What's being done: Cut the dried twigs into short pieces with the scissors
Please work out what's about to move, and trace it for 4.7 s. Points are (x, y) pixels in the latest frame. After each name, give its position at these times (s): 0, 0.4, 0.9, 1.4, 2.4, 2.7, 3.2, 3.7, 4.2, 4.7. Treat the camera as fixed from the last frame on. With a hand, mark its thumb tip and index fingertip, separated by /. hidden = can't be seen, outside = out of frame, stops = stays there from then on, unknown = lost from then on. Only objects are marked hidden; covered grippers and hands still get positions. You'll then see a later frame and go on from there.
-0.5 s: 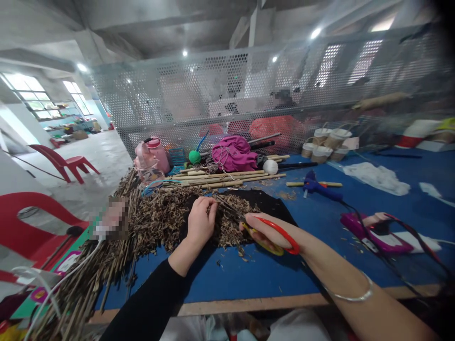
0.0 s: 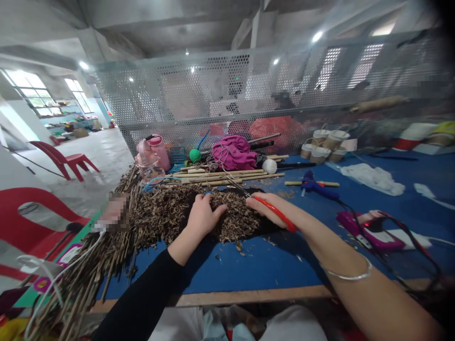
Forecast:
scissors with red and yellow handles: (262, 203) (270, 225) (259, 225) (258, 229) (274, 231) (266, 232) (255, 223) (255, 225) (281, 232) (245, 210)
left hand: (220, 201)/(210, 194) (219, 205)/(217, 198) (222, 209)/(228, 205) (221, 211)/(229, 210) (204, 197)/(202, 196) (223, 216)/(214, 199) (222, 210)/(226, 205) (222, 211)/(224, 209) (209, 214)/(216, 196) (213, 201)/(213, 200)
right hand: (245, 200)/(259, 209) (257, 208)/(258, 226) (250, 198)/(244, 231) (240, 211)/(246, 232) (259, 205)/(258, 236) (249, 206)/(251, 240) (243, 198)/(242, 231) (239, 209)/(245, 232) (265, 206)/(261, 231) (232, 213)/(235, 193)

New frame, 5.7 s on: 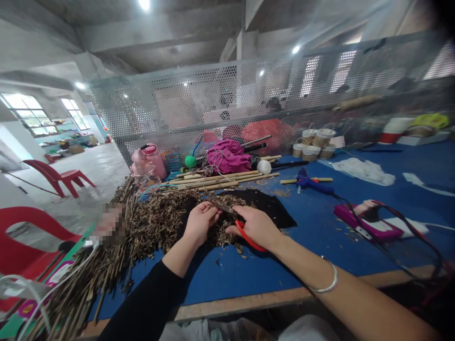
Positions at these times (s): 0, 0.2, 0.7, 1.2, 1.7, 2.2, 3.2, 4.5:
scissors with red and yellow handles: (238, 224) (238, 223) (251, 210) (258, 205) (258, 205) (254, 206) (247, 220) (248, 217)
left hand: (221, 207)/(216, 207) (219, 207)/(214, 206) (202, 197)/(203, 192) (221, 204)/(219, 202) (216, 192)/(217, 190) (220, 200)/(225, 203) (222, 203)/(221, 198) (213, 199)/(213, 195)
right hand: (227, 230)/(230, 214) (228, 227)/(233, 220) (240, 211)/(242, 199) (249, 203)/(250, 193) (248, 203)/(250, 196) (245, 207)/(247, 199) (235, 232)/(236, 205) (236, 222)/(239, 205)

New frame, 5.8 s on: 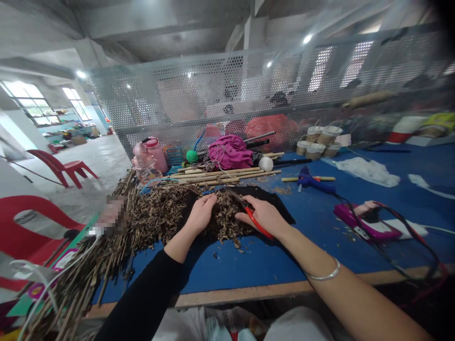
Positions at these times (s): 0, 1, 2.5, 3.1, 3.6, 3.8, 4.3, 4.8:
scissors with red and yellow handles: (249, 212) (248, 218) (245, 220) (245, 220) (266, 213) (281, 206) (271, 202) (270, 203)
pile of short dried twig pieces: (226, 216) (226, 216) (226, 216) (226, 216) (232, 215) (233, 213) (236, 215) (226, 211)
left hand: (216, 197)/(219, 196) (216, 206)/(217, 197) (210, 192)/(210, 196) (218, 197)/(210, 197) (211, 203)/(209, 193) (226, 246)/(215, 204) (218, 211)/(223, 194) (244, 223)/(244, 216)
right hand: (237, 214)/(240, 204) (238, 232)/(237, 205) (233, 223)/(241, 222) (234, 222)/(237, 216) (253, 221)/(258, 210) (266, 212)/(272, 211) (259, 201)/(261, 199) (260, 204)/(262, 200)

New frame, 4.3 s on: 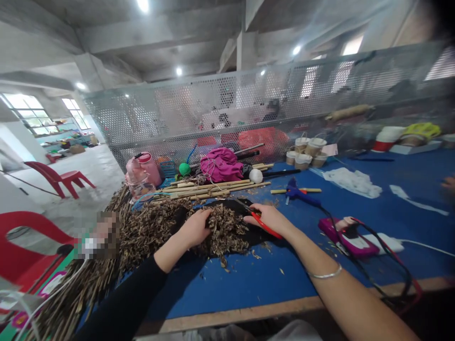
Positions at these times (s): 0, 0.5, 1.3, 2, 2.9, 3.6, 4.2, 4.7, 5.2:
scissors with red and yellow handles: (257, 218) (256, 218) (257, 221) (256, 221) (258, 219) (232, 234) (229, 237) (232, 238) (230, 241)
pile of short dried twig pieces: (224, 231) (215, 227) (212, 227) (213, 227) (222, 231) (212, 231) stops
left hand: (206, 229)/(211, 210) (231, 239)/(231, 232) (246, 260)/(253, 251) (225, 268)/(232, 267) (221, 221)/(223, 211) (206, 222)/(204, 218) (206, 219)/(199, 215) (208, 217)/(201, 218) (210, 221)/(208, 227)
right hand: (245, 217)/(249, 213) (246, 220)/(249, 214) (246, 220)/(249, 216) (246, 222)/(248, 216) (247, 220)/(250, 215) (224, 252)/(222, 221) (219, 242)/(228, 238) (222, 239)/(229, 238) (220, 242)/(230, 242)

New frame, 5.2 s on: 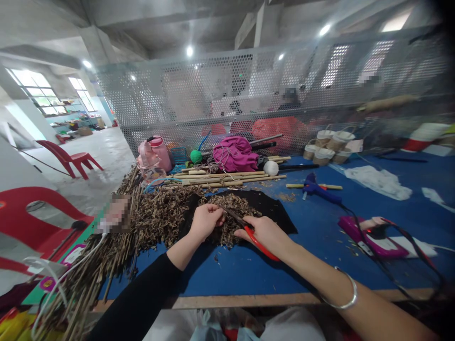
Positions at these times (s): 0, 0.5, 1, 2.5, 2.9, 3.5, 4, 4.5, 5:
scissors with red and yellow handles: (248, 231) (278, 233) (282, 224) (299, 214) stops
pile of short dried twig pieces: (230, 220) (230, 220) (230, 220) (227, 220) (232, 220) (226, 219) (226, 217) (244, 219) (241, 215)
left hand: (225, 210)/(223, 215) (214, 218)/(206, 205) (214, 216)/(218, 207) (226, 206)/(227, 203) (243, 206)/(241, 195) (205, 217)/(209, 216) (204, 215)/(208, 214) (251, 194)/(249, 193) (217, 236)/(212, 220)
right hand: (236, 231)/(245, 232) (258, 236)/(269, 237) (264, 224)/(272, 229) (234, 216)/(227, 206) (249, 215)/(239, 198) (231, 208)/(225, 203) (242, 205)/(234, 197) (279, 215)/(266, 199) (271, 215)/(266, 201)

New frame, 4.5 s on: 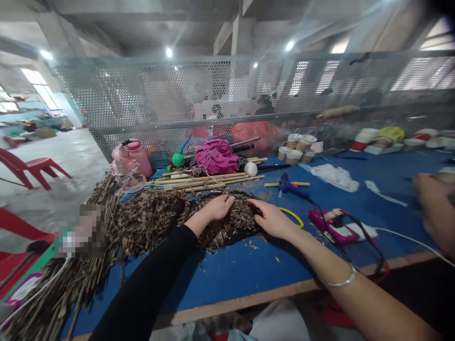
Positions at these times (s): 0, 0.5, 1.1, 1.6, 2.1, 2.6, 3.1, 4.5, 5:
scissors with red and yellow handles: (284, 216) (284, 216) (273, 218) (293, 225) (258, 243) (235, 239) (236, 245) (249, 226) (249, 226)
left hand: (233, 196)/(231, 195) (201, 241)/(196, 226) (195, 226)/(194, 220) (199, 234)/(194, 212) (198, 219)/(200, 220) (205, 221)/(203, 213) (209, 225)/(207, 226) (188, 219)/(195, 213) (189, 221)/(196, 214)
right hand: (258, 214)/(247, 199) (252, 215)/(247, 201) (276, 220)/(275, 211) (288, 229)/(286, 216) (257, 227)/(246, 246) (227, 222)/(230, 247) (223, 233)/(231, 251) (216, 269)/(200, 263) unknown

